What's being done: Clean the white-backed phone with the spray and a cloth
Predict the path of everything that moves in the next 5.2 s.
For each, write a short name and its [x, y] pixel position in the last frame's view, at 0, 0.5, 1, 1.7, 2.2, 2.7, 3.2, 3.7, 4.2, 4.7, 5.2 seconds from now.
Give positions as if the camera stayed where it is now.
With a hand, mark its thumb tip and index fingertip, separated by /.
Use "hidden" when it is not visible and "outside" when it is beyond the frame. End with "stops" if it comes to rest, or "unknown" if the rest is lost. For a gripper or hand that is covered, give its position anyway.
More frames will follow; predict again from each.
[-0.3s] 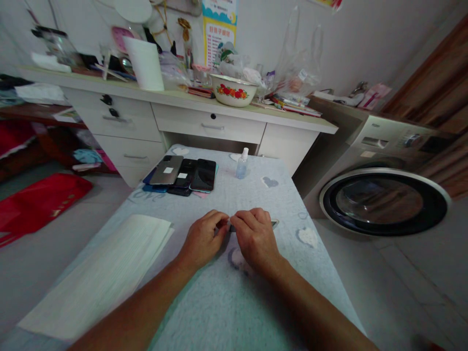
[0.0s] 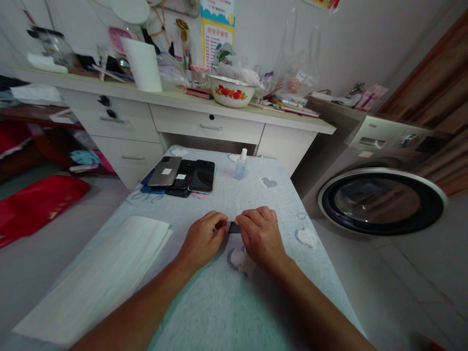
white-backed smartphone: [237, 227] [243, 224] [243, 224] [242, 223] [243, 223] [243, 223] [247, 218] [243, 223] [238, 220] [225, 218] [224, 220]
small orange cloth: hidden hidden [266, 220] [269, 223] [269, 228] [270, 230] [275, 219] [269, 213] [248, 210] hidden hidden
left hand: [225, 228]/[229, 227] [219, 223]/[222, 222] [218, 224]/[221, 224] [218, 224]/[220, 224] [219, 224]/[220, 225] [219, 224]/[221, 224] [221, 227]/[224, 226] [229, 233]/[229, 232] [227, 226]/[229, 212] [221, 222]/[227, 213] [221, 219]/[226, 213]
right hand: [239, 224]/[235, 222] [263, 218]/[257, 217] [269, 216]/[265, 214] [268, 214]/[266, 213] [267, 218]/[265, 220] [267, 221]/[266, 224] [277, 215]/[273, 210] [275, 216]/[268, 211] [253, 212]/[247, 210] [234, 216]/[229, 214] [230, 217]/[223, 213]

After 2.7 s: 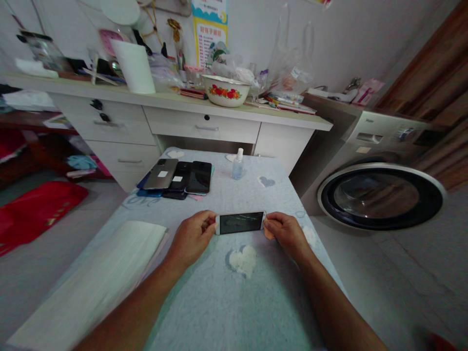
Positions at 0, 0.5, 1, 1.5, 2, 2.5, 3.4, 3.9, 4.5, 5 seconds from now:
white-backed smartphone: [241, 223] [244, 219] [240, 224] [234, 222] [221, 220] [219, 222] [220, 222] [228, 221] stops
small orange cloth: [268, 230] [272, 219] [266, 213] [244, 212] hidden hidden hidden [242, 209] [249, 218] [245, 225]
left hand: [216, 226]/[218, 226] [218, 229]/[222, 227] [227, 235]/[227, 233] [223, 228]/[225, 213] [217, 224]/[223, 215] [217, 221]/[222, 215] [216, 222]/[221, 214] stops
right hand: [265, 221]/[264, 224] [274, 215]/[270, 210] [271, 216]/[264, 211] [248, 213]/[243, 211] [230, 217]/[224, 216] [225, 218]/[218, 215] [224, 218]/[217, 216] [246, 212]/[239, 208] [250, 211]/[247, 205] [243, 218]/[244, 220]

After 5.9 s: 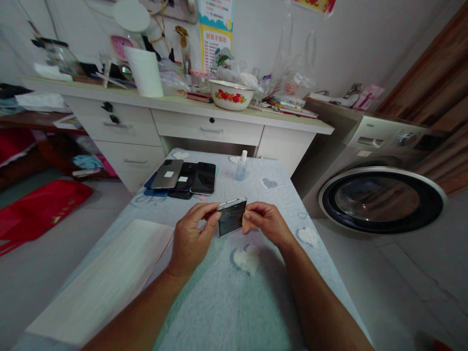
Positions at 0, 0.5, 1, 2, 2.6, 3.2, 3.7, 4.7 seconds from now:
white-backed smartphone: [231, 216] [225, 216] [222, 216] [231, 235] [221, 207] [241, 223] [231, 230] [229, 229]
small orange cloth: [246, 224] [244, 232] [252, 219] [253, 232] [253, 227] [261, 225] [252, 226] [237, 232]
left hand: [218, 215]/[221, 206] [211, 209]/[212, 202] [204, 205]/[207, 199] [220, 212]/[221, 210] [202, 201]/[203, 198] [224, 228]/[230, 220] [218, 251]/[223, 249] [215, 214]/[223, 205]
right hand: [245, 214]/[244, 216] [239, 227]/[237, 227] [251, 210]/[248, 210] [246, 219]/[248, 222] [250, 215]/[251, 217] [258, 213]/[257, 214] [248, 220]/[248, 220] [240, 233]/[234, 234]

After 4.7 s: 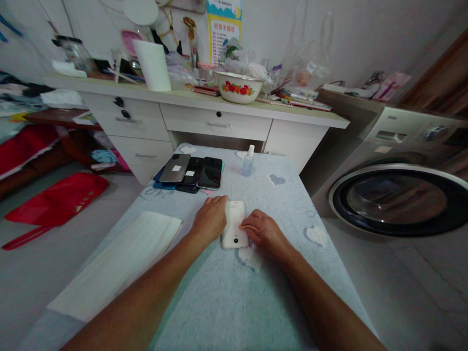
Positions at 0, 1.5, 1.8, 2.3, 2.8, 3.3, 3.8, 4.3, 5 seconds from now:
small orange cloth: [243, 227] hidden [233, 237] [236, 210] [237, 210] [239, 211] [240, 212] hidden hidden
left hand: [220, 209]/[229, 200] [219, 210]/[229, 201] [219, 209]/[227, 201] [219, 206]/[228, 200] [220, 209]/[227, 201] [220, 211]/[228, 204] [220, 211]/[228, 204] [219, 209]/[228, 202] [219, 209]/[218, 190]
right hand: [245, 228]/[240, 229] [239, 226]/[233, 231] [237, 234]/[232, 241] [237, 208]/[235, 210] [245, 202]/[243, 204] [245, 202]/[243, 204] [243, 212]/[239, 214] [243, 202]/[241, 204] [228, 200]/[226, 203]

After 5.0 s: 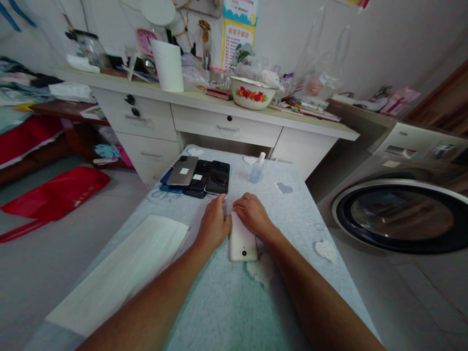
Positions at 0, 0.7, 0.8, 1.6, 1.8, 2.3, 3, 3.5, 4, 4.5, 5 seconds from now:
left hand: [226, 216]/[226, 196] [228, 215]/[227, 196] [229, 216]/[227, 196] [229, 216]/[233, 211] stops
right hand: [236, 207]/[233, 210] [235, 208]/[233, 210] [241, 208]/[238, 211] [252, 214]/[251, 215] [256, 221]/[253, 223] [252, 209]/[251, 210] [255, 216]/[253, 217] [244, 211]/[241, 214] [246, 224]/[243, 227] [241, 215]/[239, 217] [237, 207]/[235, 210]

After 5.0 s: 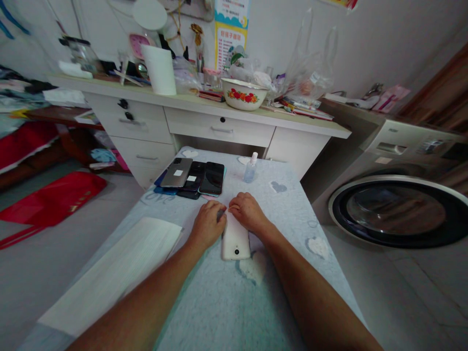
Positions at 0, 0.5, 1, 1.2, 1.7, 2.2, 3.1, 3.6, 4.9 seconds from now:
right hand: [231, 207]/[229, 210] [231, 207]/[229, 209] [230, 208]/[227, 211] [229, 208]/[227, 210] [228, 210]/[226, 212] [228, 208]/[226, 210] [234, 207]/[232, 209] [234, 212]/[231, 215] [236, 221]/[234, 224]

